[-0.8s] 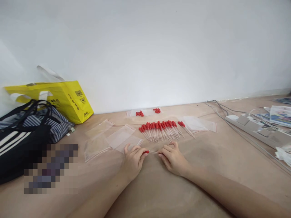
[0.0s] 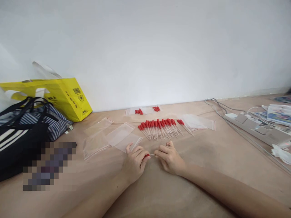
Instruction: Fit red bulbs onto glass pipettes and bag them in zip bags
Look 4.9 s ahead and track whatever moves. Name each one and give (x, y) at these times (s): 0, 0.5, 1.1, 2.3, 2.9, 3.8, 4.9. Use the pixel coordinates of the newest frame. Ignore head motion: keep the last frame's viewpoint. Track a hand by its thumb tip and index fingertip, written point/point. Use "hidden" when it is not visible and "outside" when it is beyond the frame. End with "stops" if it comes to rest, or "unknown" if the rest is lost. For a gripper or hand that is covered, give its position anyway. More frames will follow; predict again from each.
red rubber bulb: (148, 156) (147, 155) (157, 125) hidden hidden hidden hidden
clear glass pipette: (153, 156) (154, 154) (162, 134) hidden hidden hidden hidden
clear zip bag: (129, 142) (129, 142) (129, 142) (131, 145) (137, 154) hidden (141, 158)
left hand: (148, 155)/(149, 158) (147, 155)/(148, 157) (139, 149)/(138, 139) (139, 162)/(138, 150) (141, 165)/(143, 149) unknown
right hand: (160, 155)/(155, 157) (158, 153)/(155, 155) (165, 136)/(163, 136) (163, 165)/(155, 153) (161, 163)/(154, 153) (160, 163)/(154, 158) (161, 180)/(150, 162)

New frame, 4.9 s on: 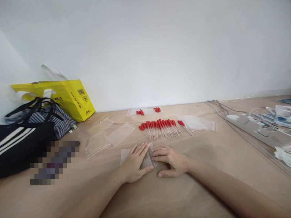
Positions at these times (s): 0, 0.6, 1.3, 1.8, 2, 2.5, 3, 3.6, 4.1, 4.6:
clear zip bag: (140, 156) (147, 155) (147, 154) (147, 154) (147, 154) (148, 154) (148, 155) stops
glass pipette with red bulb: (186, 128) (186, 128) (183, 129) (173, 136) (167, 141) (153, 153) (150, 156) (147, 158) stops
left hand: (153, 167)/(149, 146) (149, 162)/(148, 146) (149, 161)/(149, 146) unknown
right hand: (160, 179)/(150, 162) (163, 177)/(153, 163) (179, 127)/(181, 126) (175, 126)/(176, 121) (170, 135)/(174, 132) (158, 151)/(159, 149) (159, 152)/(159, 152) (175, 129)/(174, 130) (177, 121)/(180, 124) (178, 129)/(178, 129)

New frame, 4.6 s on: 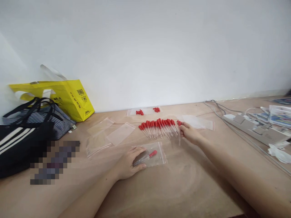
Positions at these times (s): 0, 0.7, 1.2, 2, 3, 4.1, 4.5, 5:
glass pipette with red bulb: (180, 132) (161, 151) (151, 157) (149, 158) (149, 158) hidden hidden hidden
glass pipette with red bulb: hidden (179, 127) (179, 127) (180, 123) (165, 148) (153, 162) stops
glass pipette with red bulb: hidden hidden hidden hidden (176, 127) (175, 127) (175, 127) (176, 140)
left hand: (145, 166)/(147, 150) (146, 166)/(147, 150) (146, 166)/(147, 150) (141, 170)/(145, 151) unknown
right hand: (177, 128)/(177, 128) (165, 152)/(165, 150) (156, 155)/(158, 151) (177, 122)/(179, 119) (168, 143)/(169, 142) (173, 127)/(174, 127) (171, 127)/(172, 124) (175, 138)/(179, 130)

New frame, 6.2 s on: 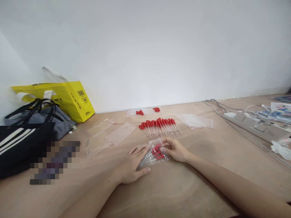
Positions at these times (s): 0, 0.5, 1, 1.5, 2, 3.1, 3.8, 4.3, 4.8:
clear zip bag: (153, 153) (155, 153) (154, 152) (154, 153) (155, 152) (152, 154) (150, 157) (148, 152) (146, 150)
glass pipette with red bulb: (176, 127) (176, 127) (175, 125) (177, 120) (171, 135) (149, 150) hidden hidden hidden
left hand: (151, 170)/(149, 147) (150, 170)/(151, 149) (146, 164)/(150, 150) (146, 163)/(151, 152) (146, 163)/(148, 146) (144, 164)/(147, 148) (138, 158)/(142, 147) (141, 161)/(143, 151) (143, 167)/(140, 173)
right hand: (160, 149)/(160, 147) (161, 146)/(160, 147) (173, 123)/(175, 122) (174, 120)/(176, 115) (172, 131)/(173, 128) (156, 146)/(160, 139) (157, 175)/(152, 155) (156, 158)/(154, 155) (145, 166)/(151, 154)

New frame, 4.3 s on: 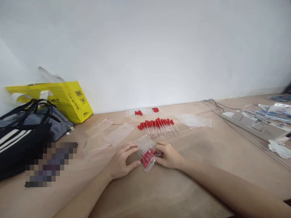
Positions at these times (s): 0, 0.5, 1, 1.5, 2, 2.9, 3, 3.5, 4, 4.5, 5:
clear zip bag: (147, 153) (145, 151) (144, 151) (144, 151) (143, 150) (140, 146) (140, 145) (137, 146) (136, 150) (137, 149) (124, 130)
left hand: (139, 162)/(142, 151) (142, 168)/(139, 174) (138, 166)/(137, 172) (137, 166)/(135, 173) (137, 169)/(142, 165) (135, 158)/(138, 160) (138, 157)/(142, 156) (140, 156)/(143, 157) (130, 166)/(128, 162) (121, 137)/(121, 140) (115, 137)/(116, 136)
right hand: (155, 159)/(154, 155) (144, 167)/(150, 155) (146, 162)/(148, 154) (146, 163)/(147, 155) (158, 156)/(156, 157) (153, 151)/(155, 153) (152, 150)/(153, 153) (149, 152)/(150, 155) (148, 152)/(147, 155) (147, 154)/(147, 156) (133, 138)/(133, 140)

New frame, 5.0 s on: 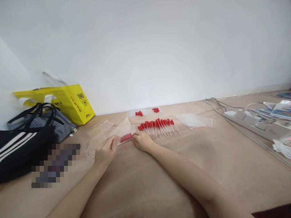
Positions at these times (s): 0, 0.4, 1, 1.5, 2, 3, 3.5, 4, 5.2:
clear zip bag: (117, 133) (141, 153) (145, 155) (148, 152) (148, 153) (149, 153) (150, 153) (150, 153) (151, 155)
glass pipette with red bulb: hidden hidden hidden hidden (164, 122) (173, 139) (157, 148) (152, 154) (150, 158)
left hand: (115, 139)/(117, 137) (136, 163)/(138, 156) (149, 166)/(152, 150) (143, 160)/(144, 144) (144, 161)/(145, 145) (144, 160)/(146, 146) (147, 160)/(146, 145) (143, 162)/(143, 143) (142, 167)/(147, 153)
right hand: (133, 139)/(133, 141) (164, 148)/(158, 146) (165, 168)/(154, 159) (162, 172)/(153, 159) (159, 120)/(161, 119) (181, 127)/(180, 133) (164, 140)/(165, 143) (160, 150)/(160, 148) (157, 119)/(157, 120)

